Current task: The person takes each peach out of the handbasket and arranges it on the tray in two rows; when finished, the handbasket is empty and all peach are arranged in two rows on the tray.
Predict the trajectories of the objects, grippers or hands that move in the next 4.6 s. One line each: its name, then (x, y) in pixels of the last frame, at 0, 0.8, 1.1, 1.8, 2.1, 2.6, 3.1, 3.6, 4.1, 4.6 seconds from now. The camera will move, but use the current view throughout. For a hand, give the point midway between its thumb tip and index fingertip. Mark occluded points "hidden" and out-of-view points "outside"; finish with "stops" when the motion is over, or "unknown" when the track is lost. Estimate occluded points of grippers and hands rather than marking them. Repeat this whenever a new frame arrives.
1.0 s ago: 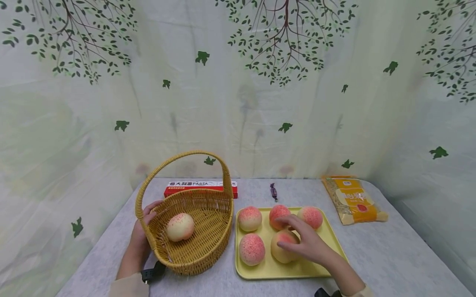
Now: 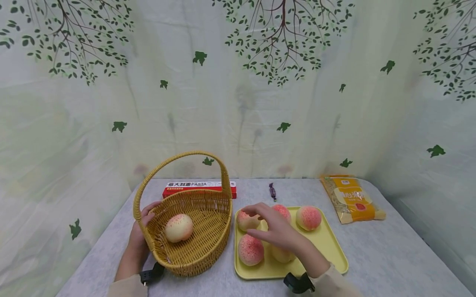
right hand: (238, 221) (218, 224) (216, 223) (209, 224) (206, 224) (197, 224) (188, 222) (181, 219) (173, 222) (170, 223)

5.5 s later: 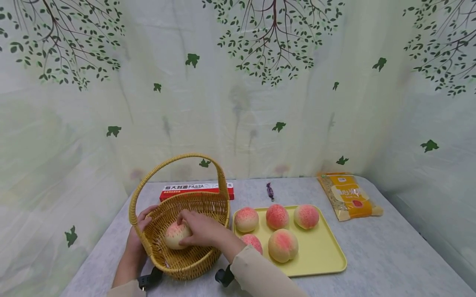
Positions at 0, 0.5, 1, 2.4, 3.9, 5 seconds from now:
pink and cream speckled peach: (178, 235) (179, 237) (180, 239) (182, 228) (235, 214) (292, 216)
right hand: (172, 233) (170, 234) (171, 238) (176, 228) (227, 213) (281, 210)

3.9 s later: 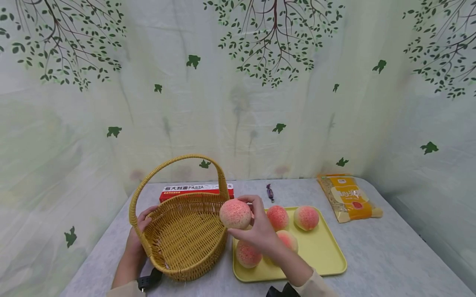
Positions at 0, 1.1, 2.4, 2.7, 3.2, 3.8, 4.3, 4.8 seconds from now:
pink and cream speckled peach: (235, 215) (292, 217) (317, 238) (318, 242) stops
left hand: (148, 210) (148, 211) (148, 210) (148, 210) (148, 210) (148, 211) (148, 210) (140, 204)
right hand: (227, 213) (281, 211) (304, 231) (305, 235) (304, 239) (305, 242) (305, 238) (316, 220)

